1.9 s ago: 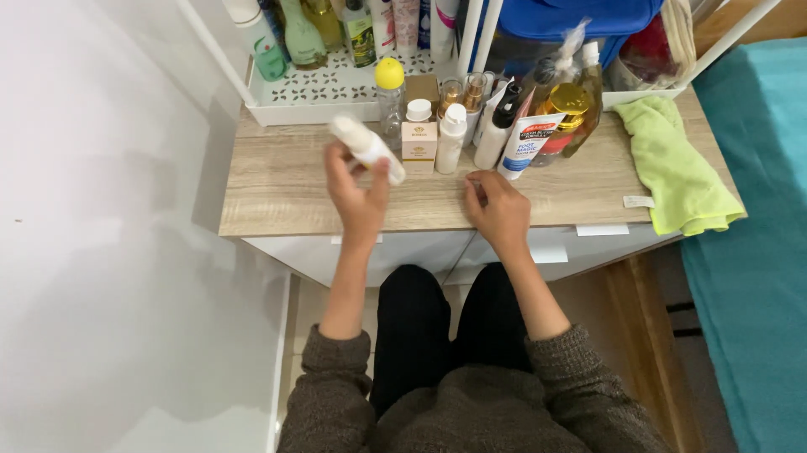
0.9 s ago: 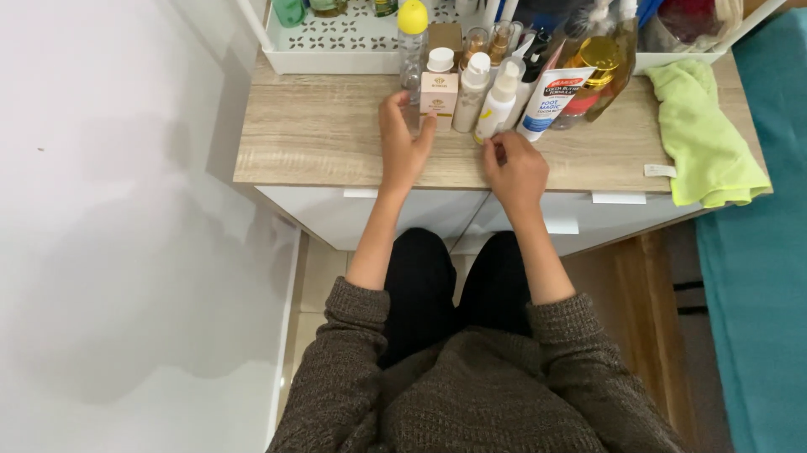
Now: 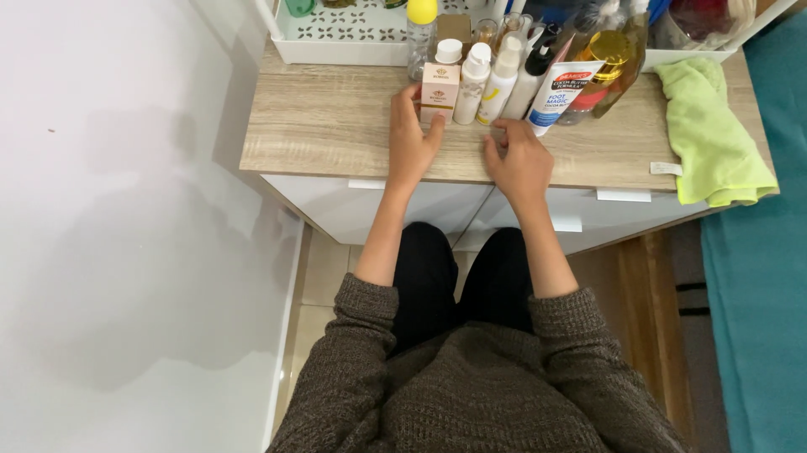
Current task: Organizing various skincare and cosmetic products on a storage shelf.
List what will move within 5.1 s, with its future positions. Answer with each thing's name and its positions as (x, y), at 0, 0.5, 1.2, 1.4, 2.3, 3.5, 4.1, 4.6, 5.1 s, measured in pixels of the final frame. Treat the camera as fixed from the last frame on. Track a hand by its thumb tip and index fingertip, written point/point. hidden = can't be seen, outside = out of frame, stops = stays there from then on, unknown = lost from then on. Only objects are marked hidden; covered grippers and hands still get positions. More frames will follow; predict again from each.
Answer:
white and green bottle with wide white cap: (299, 6) (299, 6) (299, 6) (307, 3) outside (424, 107) (436, 98) stops
left hand: (441, 115)/(420, 86) (440, 114)/(420, 85) (348, 19)/(338, 4) outside (359, 12)/outside (426, 120)/(416, 96) (431, 125)/(414, 86) (404, 31)/outside outside

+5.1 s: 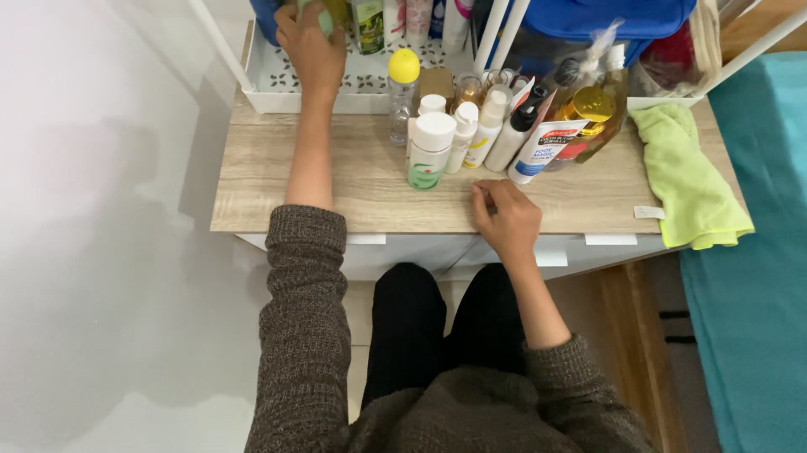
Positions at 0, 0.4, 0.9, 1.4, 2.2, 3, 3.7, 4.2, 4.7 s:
pale green bottle with gold cap: (318, 18) (316, 29) (311, 62) (452, 203) (585, 160) stops
olive-label bottle with dark cap: (368, 24) (368, 24) (368, 24) (368, 24) (368, 24) (368, 24) (373, 8) (373, 23) (333, 34)
left hand: (341, 36)/(322, 6) (335, 45)/(330, 11) (331, 82)/(336, 55) (446, 220)/(469, 208) (510, 228)/(516, 225) (387, 147)/(395, 148) (378, 22)/outside (375, 33)/(357, 2) (357, 42)/(313, 12)
right hand: (477, 190)/(480, 190) (476, 193)/(479, 193) (478, 196)/(481, 197) (475, 212)/(487, 187) (580, 179)/(600, 157) (468, 220)/(471, 219) (442, 191)/(451, 189) (439, 195)/(448, 192) (442, 197)/(451, 196)

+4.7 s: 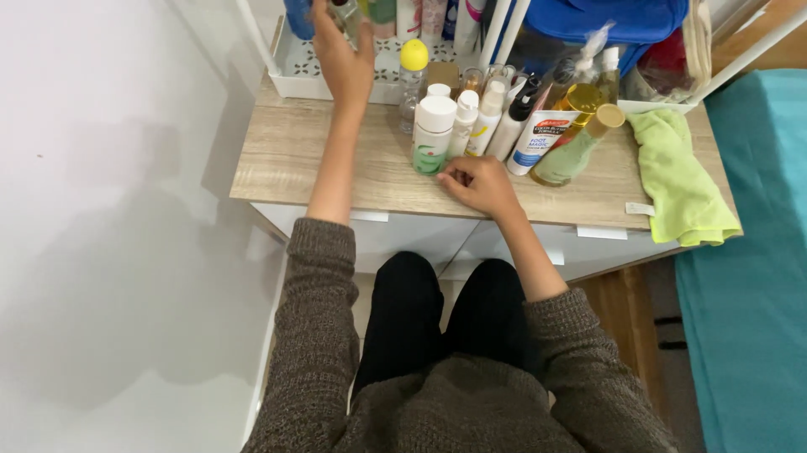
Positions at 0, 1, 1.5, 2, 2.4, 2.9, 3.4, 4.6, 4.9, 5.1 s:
olive-label bottle with dark cap: (345, 18) (463, 161) (459, 150) stops
beige and green Vaseline tube: (382, 15) (382, 15) (382, 15) (382, 15) outside (372, 10) (369, 22) (392, 104) (393, 110) (392, 111)
left hand: (368, 27)/outside (434, 181)/(434, 156) (404, 176)/(391, 156) (372, 26)/(367, 16) (372, 25)/outside unknown
right hand: (440, 177)/(448, 177) (457, 169)/(478, 146) (459, 163)/(483, 137) (459, 161)/(482, 132) (458, 161)/(482, 126) (461, 164)/(486, 129) (463, 162)/(485, 129) (476, 159)/(482, 136) stops

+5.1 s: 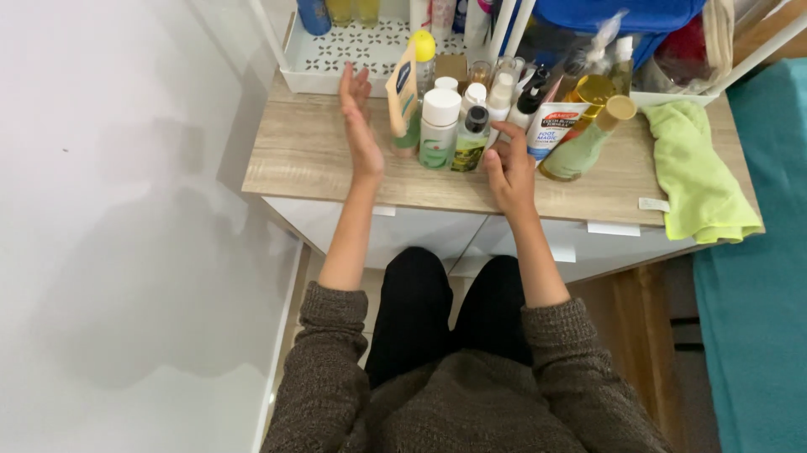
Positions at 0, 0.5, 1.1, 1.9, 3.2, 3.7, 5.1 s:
pink tube with purple end: (443, 16) (443, 16) outside (389, 0) (521, 140) (509, 129) (513, 125)
white Sorbolene cream tube: (479, 23) (479, 23) (479, 23) (479, 23) (479, 23) (479, 23) outside
left hand: (349, 108)/(348, 65) outside outside outside (399, 196)/(406, 189) (357, 167)/(358, 156) outside
right hand: (489, 147)/(497, 124) (493, 137)/(504, 112) (488, 141)/(500, 112) (487, 144)/(497, 118) (491, 172)/(531, 146) (504, 169)/(516, 145) (510, 171)/(518, 168)

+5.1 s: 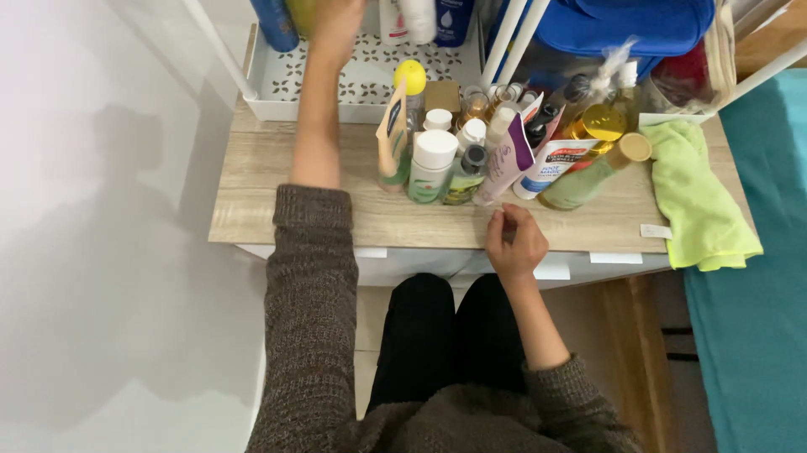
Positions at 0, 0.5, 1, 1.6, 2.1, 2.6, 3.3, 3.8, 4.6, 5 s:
white Sorbolene cream tube: (417, 19) (331, 206) (548, 215) (532, 177) (540, 170) stops
white Nivea lotion bottle: (392, 23) (392, 23) (392, 23) (392, 23) (392, 23) (392, 23) (382, 12) (255, 122) (249, 104) (249, 104)
blue spray can with yellow cap: (275, 24) (275, 24) (275, 24) (275, 24) (275, 24) (275, 24) (275, 24) (275, 24) (275, 24) (265, 5)
left hand: outside (314, 236)/(329, 227) (463, 294)/(484, 280) (362, 210)/(356, 194) (337, 132)/(337, 120) (378, 14)/outside (373, 40)/(390, 17) (278, 152)/(279, 136) (305, 146)/(311, 136) (309, 3)/outside
right hand: (500, 209)/(508, 206) (491, 240)/(507, 228) (515, 247)/(547, 229) (503, 209)/(542, 201) (511, 210)/(525, 213) (505, 207)/(513, 217) (500, 213)/(508, 222) stops

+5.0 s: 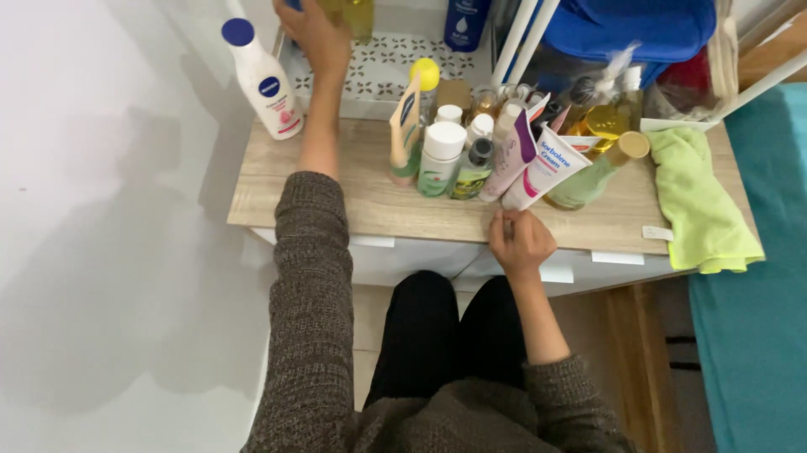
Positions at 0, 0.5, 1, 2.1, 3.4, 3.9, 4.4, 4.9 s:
blue spray can with yellow cap: (293, 13) (289, 20) (319, 43) (271, 138) (264, 126) stops
dark blue Nivea lotion bottle: (465, 24) (465, 24) (465, 24) (465, 24) (456, 15) (352, 95) (264, 158) (255, 157)
left hand: (332, 12)/outside (303, 14)/outside (337, 32)/(306, 15) (288, 152)/(246, 138) (451, 21)/outside (349, 118)/(327, 96) (264, 185)/(246, 165) (308, 195)/(292, 176)

